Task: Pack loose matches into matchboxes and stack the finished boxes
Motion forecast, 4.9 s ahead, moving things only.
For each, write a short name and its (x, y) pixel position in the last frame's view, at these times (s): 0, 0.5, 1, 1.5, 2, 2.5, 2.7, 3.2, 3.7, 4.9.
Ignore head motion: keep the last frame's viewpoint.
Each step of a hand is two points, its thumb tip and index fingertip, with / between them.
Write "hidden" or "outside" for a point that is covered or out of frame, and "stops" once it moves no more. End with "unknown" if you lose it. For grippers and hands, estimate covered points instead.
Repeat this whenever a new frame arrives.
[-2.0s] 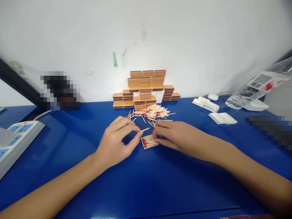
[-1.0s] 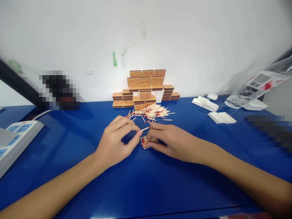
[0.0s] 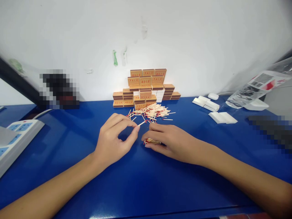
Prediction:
red-tipped match: (142, 123) (143, 124) (143, 124) (143, 124) (143, 124) (143, 124) (143, 124) (143, 124) (145, 127) (150, 136)
left hand: (137, 127)/(138, 129) (137, 127)/(138, 129) (138, 127)/(138, 129) (138, 127)/(138, 129) (137, 127)/(138, 129) (138, 127)/(138, 129) (138, 127)/(138, 129) (138, 127)/(139, 129) (140, 130)/(141, 132) (150, 149)/(150, 134)
right hand: (148, 144)/(143, 143) (149, 141)/(148, 142) (152, 140)/(152, 141) (153, 141)/(154, 142) (148, 143)/(152, 145) (147, 144)/(151, 146) (148, 142)/(151, 143) (155, 139)/(155, 140) (153, 139)/(156, 140) (150, 136)/(154, 138)

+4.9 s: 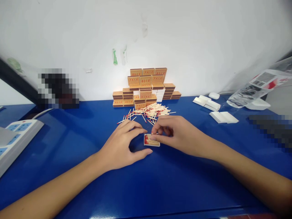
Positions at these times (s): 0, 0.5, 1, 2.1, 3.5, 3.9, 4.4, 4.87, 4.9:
matchbox tray with matches: (152, 140) (151, 141) (151, 141) (146, 131) (152, 141) (151, 140) stops
red-tipped match: (150, 136) (147, 142) hidden hidden hidden hidden hidden hidden hidden
red-tipped match: hidden hidden hidden hidden (154, 123) (155, 130) hidden hidden hidden
left hand: (150, 149)/(150, 134) (147, 146)/(147, 138) (147, 148)/(147, 139) (143, 136)/(144, 126) (148, 148)/(150, 138) (147, 147)/(149, 135) (147, 147)/(149, 130) stops
right hand: (150, 136)/(154, 138) (153, 140)/(154, 142) (153, 140)/(153, 141) (162, 126)/(165, 129) (160, 124)/(163, 128) (162, 132)/(167, 134) (159, 136)/(156, 138) (162, 137)/(162, 138) (162, 136)/(162, 138)

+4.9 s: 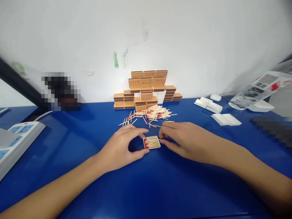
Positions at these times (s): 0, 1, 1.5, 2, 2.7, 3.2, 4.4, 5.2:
red-tipped match: hidden hidden hidden (157, 126) (150, 138) (151, 139) hidden hidden
left hand: (148, 149)/(150, 132) (148, 151)/(150, 138) (148, 150)/(151, 134) (148, 150)/(151, 132) (149, 148)/(150, 140) (145, 143)/(147, 144) (146, 148)/(151, 133) (146, 147)/(150, 133)
right hand: (163, 139)/(164, 141) (158, 126)/(160, 127) (158, 124)/(160, 127) (161, 126)/(164, 129) (160, 139)/(160, 142) (161, 138)/(161, 143) (157, 141)/(156, 143) (157, 142)/(158, 144)

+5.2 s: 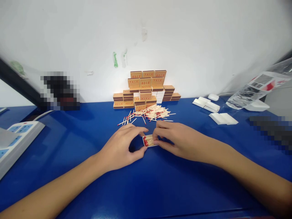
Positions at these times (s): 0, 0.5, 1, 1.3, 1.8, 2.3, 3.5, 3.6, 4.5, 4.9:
left hand: (145, 146)/(149, 132) (145, 147)/(150, 133) (146, 147)/(150, 135) (145, 147)/(150, 135) (146, 147)/(150, 134) (145, 148)/(150, 135) (145, 148)/(150, 134) (145, 148)/(150, 134) (140, 145)/(143, 134) (141, 145)/(144, 132)
right hand: (156, 140)/(156, 143) (155, 140)/(156, 143) (152, 141)/(154, 143) (153, 142)/(155, 144) (153, 142)/(156, 144) (154, 142)/(153, 145) (153, 140)/(153, 141) (154, 139)/(154, 141) (150, 133)/(151, 135) (164, 116)/(164, 118)

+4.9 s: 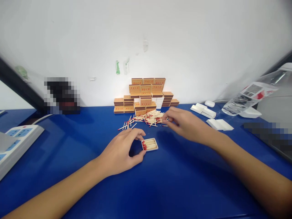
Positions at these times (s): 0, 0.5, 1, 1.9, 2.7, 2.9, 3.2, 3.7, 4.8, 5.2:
red-tipped match: (164, 126) (162, 128) (149, 143) hidden hidden hidden hidden hidden hidden hidden
small bunch of red-tipped matches: hidden hidden hidden hidden (163, 123) (161, 124) (153, 139) (149, 142) stops
left hand: (142, 151)/(145, 137) (143, 150)/(148, 134) (144, 150)/(149, 132) (142, 147)/(148, 132) (143, 147)/(148, 132) (142, 147)/(147, 131) (142, 148)/(147, 130) (143, 149)/(149, 133) stops
right hand: (164, 121)/(164, 124) (165, 128)/(167, 131) (152, 141)/(154, 143) (174, 119)/(176, 122) (167, 121)/(170, 126) (165, 123)/(170, 128) (157, 137)/(161, 140) (158, 141)/(157, 143) (152, 142)/(153, 143) (155, 140)/(156, 143)

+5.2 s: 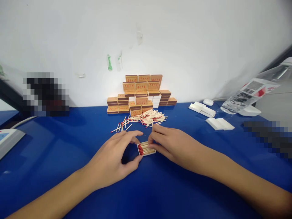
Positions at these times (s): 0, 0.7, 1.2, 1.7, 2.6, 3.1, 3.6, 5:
matchbox tray with matches: (146, 148) (147, 148) (147, 148) (147, 148) (149, 149) (148, 149) (147, 149) (155, 132)
orange matchbox sleeve: (165, 92) (165, 92) (165, 92) (165, 92) (165, 92) (165, 92) (173, 86) (137, 133)
left hand: (138, 154)/(144, 134) (139, 154)/(144, 134) (138, 155)/(144, 135) (140, 155)/(145, 150) (142, 156)/(152, 151) (141, 159)/(151, 152) (139, 150)/(144, 135) (133, 139)/(135, 125)
right hand: (151, 144)/(152, 147) (153, 148)/(151, 150) (153, 149)/(154, 150) (154, 147)/(154, 150) (153, 142)/(155, 144) (175, 97)/(179, 101) (173, 85)/(180, 90) (161, 138)/(155, 126)

